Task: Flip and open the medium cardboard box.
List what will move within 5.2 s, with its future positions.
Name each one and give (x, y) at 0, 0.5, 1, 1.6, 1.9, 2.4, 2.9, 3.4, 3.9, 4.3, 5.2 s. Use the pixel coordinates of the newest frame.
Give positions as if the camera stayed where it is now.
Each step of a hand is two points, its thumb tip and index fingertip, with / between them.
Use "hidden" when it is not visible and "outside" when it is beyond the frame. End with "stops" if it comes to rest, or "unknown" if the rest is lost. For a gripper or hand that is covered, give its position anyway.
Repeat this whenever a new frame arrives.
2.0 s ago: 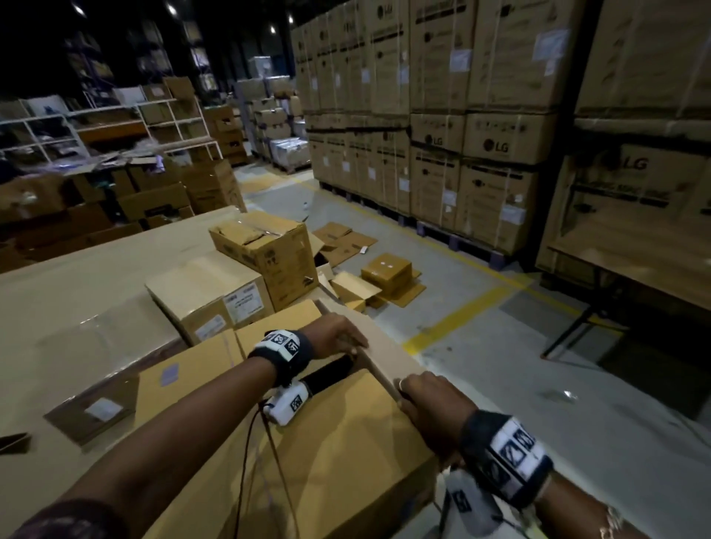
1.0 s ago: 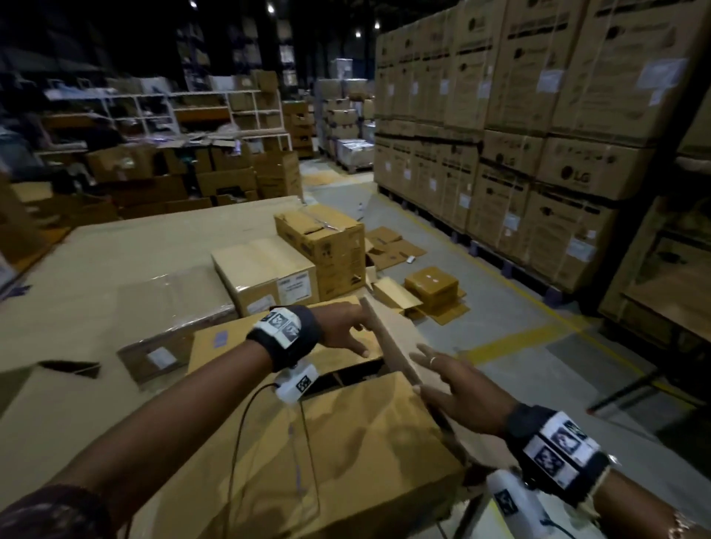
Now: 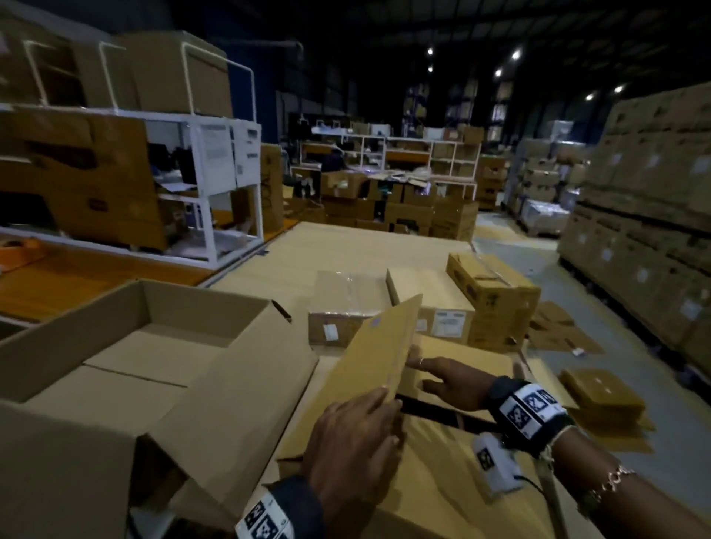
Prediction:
medium yellow-brown cardboard box: (428, 433) (387, 410) (379, 417) (382, 406) (388, 401) (400, 396) (420, 414) (427, 388) (429, 406) (428, 401) (428, 421)
left hand: (401, 438)/(406, 397) (289, 401)/(269, 355) (306, 427)/(299, 406) (321, 402)/(312, 370) (323, 400)/(317, 371) (358, 371)/(359, 351) (402, 416)/(399, 417) (414, 332)/(424, 322) (422, 339)/(433, 321) (418, 336)/(426, 323) (417, 379)/(413, 361)
right hand: (419, 381)/(400, 360) (324, 359)/(304, 342) (333, 391)/(313, 383) (345, 374)/(328, 358) (346, 375)/(331, 362) (388, 353)/(370, 339) (437, 427)/(443, 423) (453, 339)/(458, 301) (455, 361)/(444, 329) (462, 350)/(451, 326) (446, 380)/(442, 378)

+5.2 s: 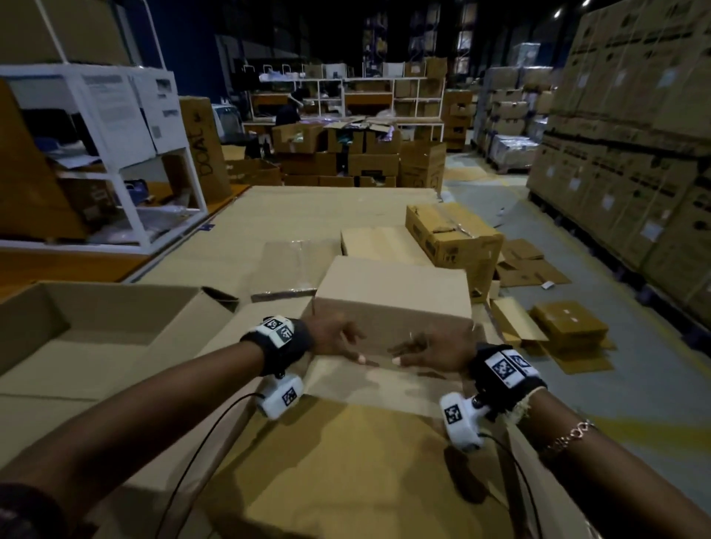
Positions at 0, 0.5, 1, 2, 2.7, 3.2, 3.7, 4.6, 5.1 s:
medium yellow-brown cardboard box: (378, 406) (359, 432) outside (343, 503) (355, 492) (360, 482) (357, 504) (353, 501) (348, 446)
left hand: (363, 361)/(360, 338) (330, 398)/(323, 365) outside outside outside/(310, 525) (273, 531)/(284, 524) (199, 518)/(168, 480) (212, 415)/(233, 366) (213, 346)/(232, 283)
right hand: (393, 360)/(390, 356) (385, 420)/(392, 388) outside outside/(351, 533) outside outside outside (542, 484)/(541, 457) (520, 387)/(523, 337)

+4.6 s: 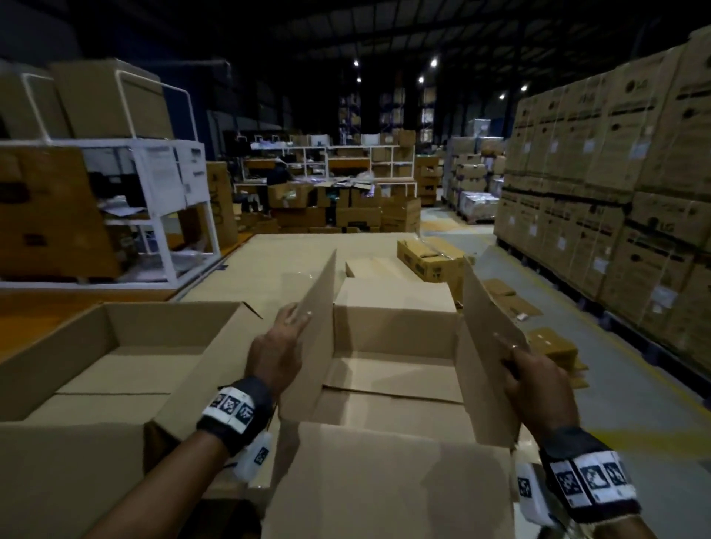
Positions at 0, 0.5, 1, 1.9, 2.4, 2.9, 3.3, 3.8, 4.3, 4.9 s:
medium yellow-brown cardboard box: (394, 395) (384, 359) (336, 312) (125, 304) (95, 320) (101, 330) (68, 344) (97, 376) (93, 386) (120, 388)
left hand: (297, 352)/(311, 319) (299, 304)/(317, 261) (231, 249)/(250, 206) outside outside outside outside outside outside outside
right hand: (507, 371)/(505, 355) (486, 308)/(484, 279) (441, 254)/(438, 226) (156, 234)/(168, 206) (97, 251)/(114, 228) (123, 274)/(125, 249) (61, 281)/(80, 252) (129, 321)/(113, 283) (141, 352)/(129, 311) (144, 371)/(145, 338)

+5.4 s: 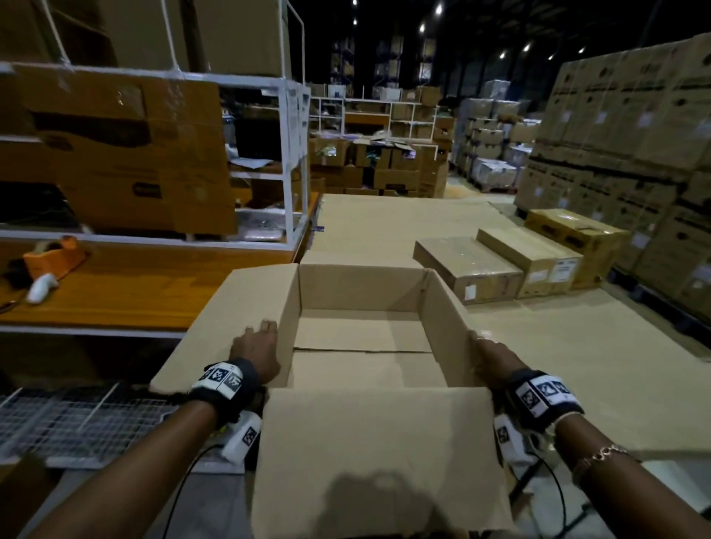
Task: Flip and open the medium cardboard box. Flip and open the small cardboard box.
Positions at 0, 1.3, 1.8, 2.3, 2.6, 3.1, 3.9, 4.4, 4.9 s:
small taped cardboard box: (467, 269) (467, 269) (467, 269) (467, 269) (467, 269) (469, 268) (446, 276) (460, 284) (500, 313)
left hand: (275, 359)/(273, 323) (413, 399)/(410, 368) (574, 376)/(566, 352) (633, 352)/(615, 326) (592, 309)/(561, 292) (519, 294)/(490, 272) (483, 286)/(464, 273) (504, 304)/(484, 288) (552, 332)/(521, 312)
right hand: (479, 367)/(474, 333) (451, 402)/(443, 368) (639, 379)/(632, 361) (691, 353)/(689, 329) (650, 315)/(644, 297) (552, 275)/(548, 266) (504, 272)/(506, 270) (524, 272)/(521, 272) (581, 320)/(581, 304)

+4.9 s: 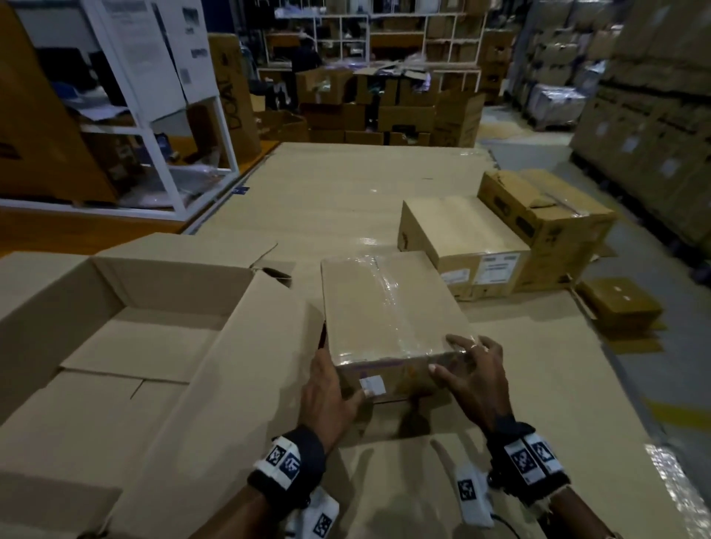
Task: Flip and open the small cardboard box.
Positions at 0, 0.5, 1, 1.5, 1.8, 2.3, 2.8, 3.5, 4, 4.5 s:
small taped cardboard box: (391, 322) (427, 398) (440, 417) (452, 441) (448, 437) (458, 424) (477, 442) (487, 470) outside outside
left hand: (371, 389)/(338, 351) (409, 517)/(361, 427) (437, 535)/(410, 439) (434, 530)/(417, 467) (420, 492)/(387, 418) (435, 529)/(395, 405) outside/(415, 481) outside (355, 463)/(337, 431) (448, 456)/(415, 372)
right hand: (434, 371)/(449, 342) (460, 495)/(491, 450) (494, 530)/(504, 454) outside/(517, 487) (512, 518)/(517, 431) (522, 534)/(527, 431) outside/(555, 517) outside outside (671, 501)/(656, 420)

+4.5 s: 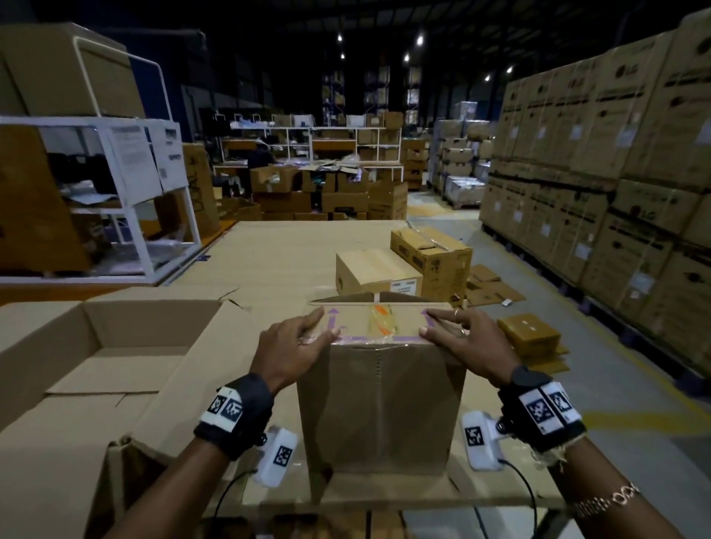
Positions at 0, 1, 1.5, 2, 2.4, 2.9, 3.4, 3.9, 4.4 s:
small taped cardboard box: (380, 383) (379, 405) (373, 398) (368, 405) (393, 410) (383, 411) (382, 401) (380, 402) (379, 412)
left hand: (333, 328)/(321, 303) (315, 486)/(332, 466) (354, 414)/(360, 411) (378, 389)/(388, 380) (418, 365)/(436, 353) (433, 374)/(441, 372) (427, 363)/(437, 357) (417, 376)/(430, 368) (427, 369)/(433, 368)
right hand: (423, 329)/(429, 309) (436, 479)/(436, 452) (394, 445)/(398, 429) (421, 388)/(423, 376) (468, 423)/(477, 395) (446, 396)/(451, 398) (444, 400)/(449, 404) (434, 391)/(441, 393) (441, 383)/(443, 395)

